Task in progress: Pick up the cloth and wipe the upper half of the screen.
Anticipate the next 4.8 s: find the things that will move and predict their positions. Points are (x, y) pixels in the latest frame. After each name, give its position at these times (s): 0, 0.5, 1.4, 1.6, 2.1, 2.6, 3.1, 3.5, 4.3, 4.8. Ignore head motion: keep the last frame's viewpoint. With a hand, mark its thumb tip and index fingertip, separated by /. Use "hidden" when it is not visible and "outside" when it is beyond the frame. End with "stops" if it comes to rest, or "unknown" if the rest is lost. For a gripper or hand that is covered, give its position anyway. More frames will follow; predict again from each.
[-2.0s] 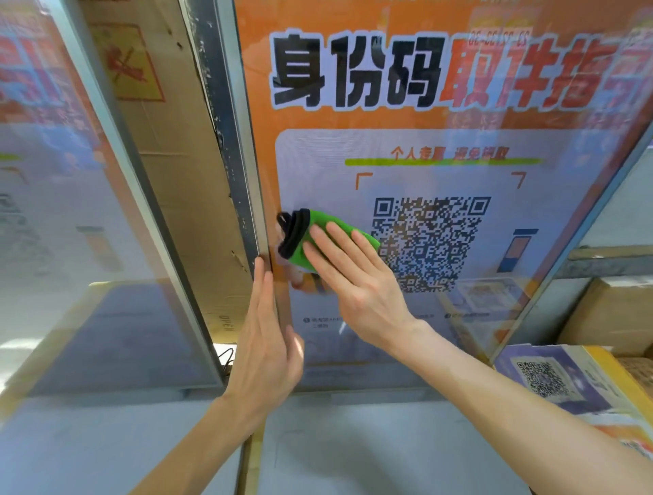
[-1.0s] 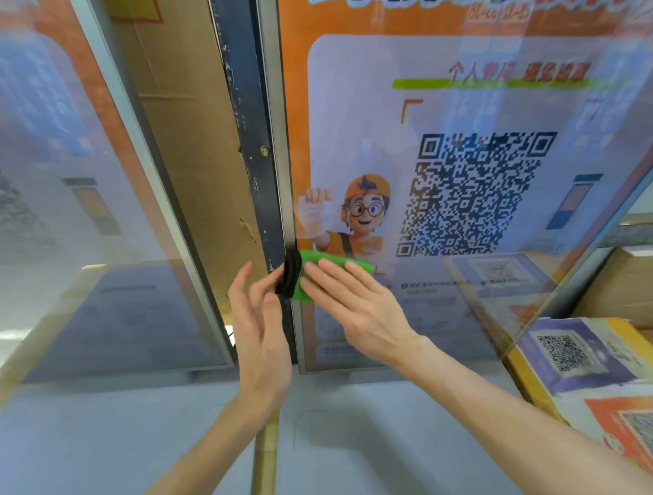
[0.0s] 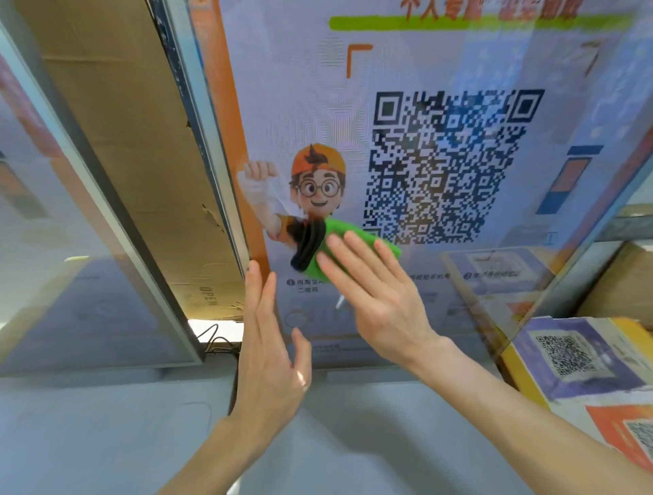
green cloth with black trim: (335, 246) (374, 262) (385, 297) (437, 249) (451, 255) (486, 268) (466, 291) (460, 294) (534, 238) (545, 247)
left hand: (294, 325)/(267, 271) (312, 328)/(300, 275) (331, 323)/(320, 272) (367, 326)/(369, 272) (370, 321)/(368, 267) (403, 334)/(412, 274) (414, 328)/(413, 274) (422, 322)/(424, 272) (436, 329)/(444, 272) (436, 329)/(446, 274)
right hand: (366, 267)/(329, 242) (403, 278)/(369, 255) (412, 306)/(380, 292) (461, 269)/(435, 242) (476, 273)/(450, 249) (510, 280)/(485, 258) (495, 299)/(464, 284) (481, 302)/(456, 289) (546, 260)/(542, 232) (557, 267)/(549, 242)

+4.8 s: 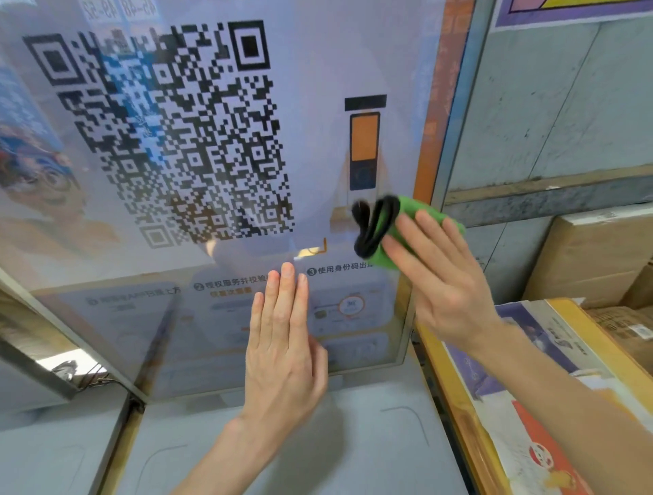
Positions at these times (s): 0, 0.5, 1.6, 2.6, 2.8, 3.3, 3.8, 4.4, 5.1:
green cloth with black trim: (400, 230) (380, 326) (327, 338) (269, 348) (260, 328) (248, 340) (219, 362) (189, 341) (155, 350)
left hand: (302, 337)/(292, 272) (295, 354)/(293, 294) (261, 373)/(257, 315) (205, 386)/(195, 329) (206, 386)/(196, 329) (188, 401)/(177, 343) (164, 400)/(144, 345) (138, 408)/(113, 355) (120, 416)/(81, 362)
right hand: (421, 252)/(395, 223) (412, 332)/(373, 323) (355, 343)/(319, 333) (294, 356)/(259, 347) (291, 340)/(249, 323) (280, 349)/(240, 333) (243, 369)/(206, 357) (217, 352)/(179, 334) (182, 364)/(148, 347)

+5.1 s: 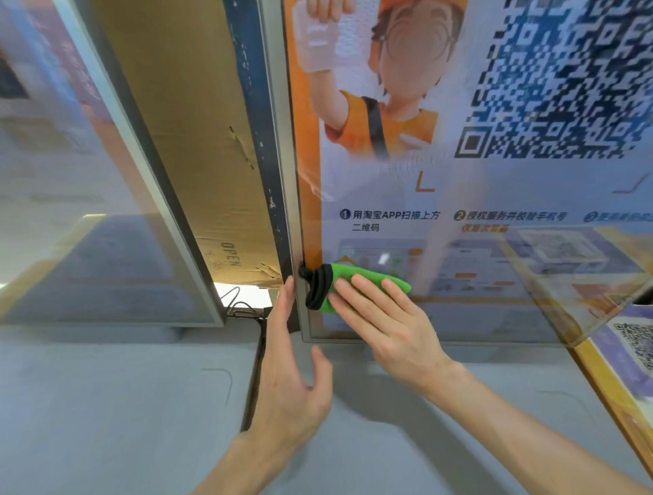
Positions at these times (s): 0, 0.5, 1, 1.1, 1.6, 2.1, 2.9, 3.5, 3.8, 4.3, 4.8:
green cloth with black trim: (349, 286) (312, 253) (317, 328) (320, 336) (362, 304) (380, 293) (419, 319) (435, 346) (483, 294) (483, 290) (516, 314)
left hand: (315, 346)/(288, 284) (285, 338)/(284, 305) (280, 339)/(302, 339) (280, 341)/(303, 337) (306, 347)/(329, 345) (321, 353)/(333, 342) (352, 355)/(362, 342) (369, 364)/(371, 349) (396, 364)/(393, 352) (415, 366)/(418, 352) (431, 364)/(437, 352)
right hand: (377, 305)/(343, 281) (340, 275)/(305, 251) (342, 342)/(310, 324) (344, 348)/(313, 331) (392, 311)/(356, 292) (405, 302)/(372, 282) (439, 325)/(408, 311) (455, 349)/(429, 335) (501, 306)/(470, 286) (501, 302)/(472, 281) (535, 321)/(506, 302)

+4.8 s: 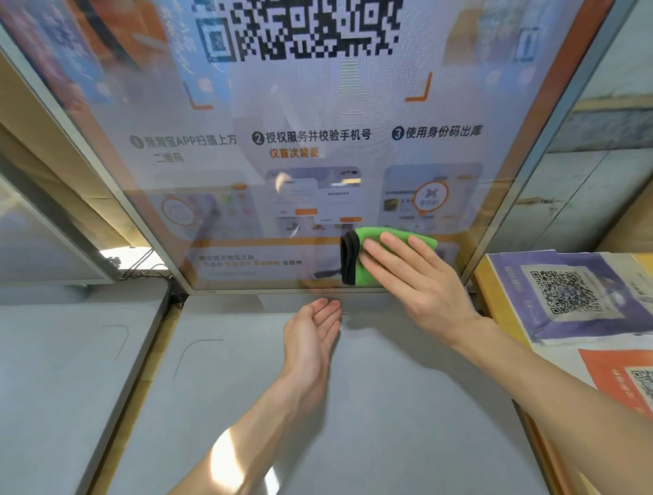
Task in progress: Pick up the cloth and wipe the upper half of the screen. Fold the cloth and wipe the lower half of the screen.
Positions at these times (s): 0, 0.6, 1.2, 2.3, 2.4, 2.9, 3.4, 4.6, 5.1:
green cloth with black trim: (380, 254) (405, 221) (424, 257) (425, 314) (425, 316) (359, 240) hidden hidden hidden
left hand: (313, 311)/(328, 301) (346, 308)/(364, 299) (348, 310)/(366, 300) (435, 323)/(436, 326) (429, 323)/(437, 322) (331, 230)/(348, 212) unknown
right hand: (399, 260)/(368, 242) (423, 234)/(395, 212) (442, 263)/(417, 247) (468, 342)/(430, 309) (456, 344)/(429, 308) (412, 275)/(417, 230) unknown

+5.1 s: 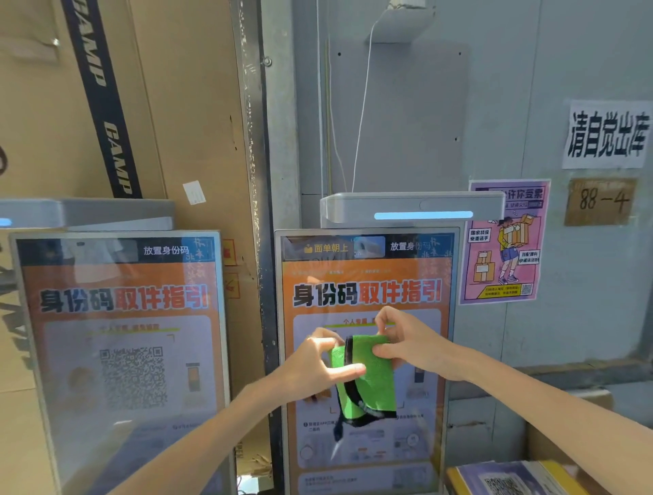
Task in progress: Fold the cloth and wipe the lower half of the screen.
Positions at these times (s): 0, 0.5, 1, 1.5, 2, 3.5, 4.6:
green cloth with black trim: (365, 378) (346, 380) (340, 378) (374, 351) (371, 317) (295, 248) (320, 233)
left hand: (363, 367)/(346, 362) (341, 354)/(332, 363) (337, 345)/(339, 347) (348, 320)/(359, 320) (371, 310)/(370, 310) (306, 328)/(301, 301) (322, 324)/(313, 298)
right hand: (374, 350)/(381, 339) (366, 345)/(363, 338) (360, 352)/(357, 347) (368, 313)/(363, 315) (390, 291)/(379, 285) (312, 271)/(289, 254) (335, 255)/(316, 231)

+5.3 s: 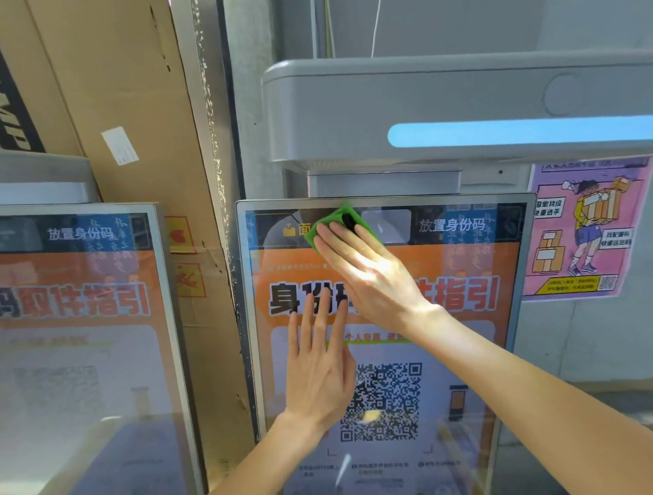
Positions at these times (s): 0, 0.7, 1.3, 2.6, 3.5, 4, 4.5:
green cloth with black trim: (339, 227) (391, 212) (409, 209) (484, 215) (494, 275) (480, 276) (452, 266)
left hand: (342, 346)/(339, 299) (366, 348)/(337, 302) (362, 350)/(346, 303) stops
right hand: (362, 263)/(327, 232) (410, 242)/(385, 207) (423, 241)/(402, 205) (487, 251)/(476, 209) (493, 308)/(485, 271) (482, 307)/(470, 271) (454, 298)/(443, 260)

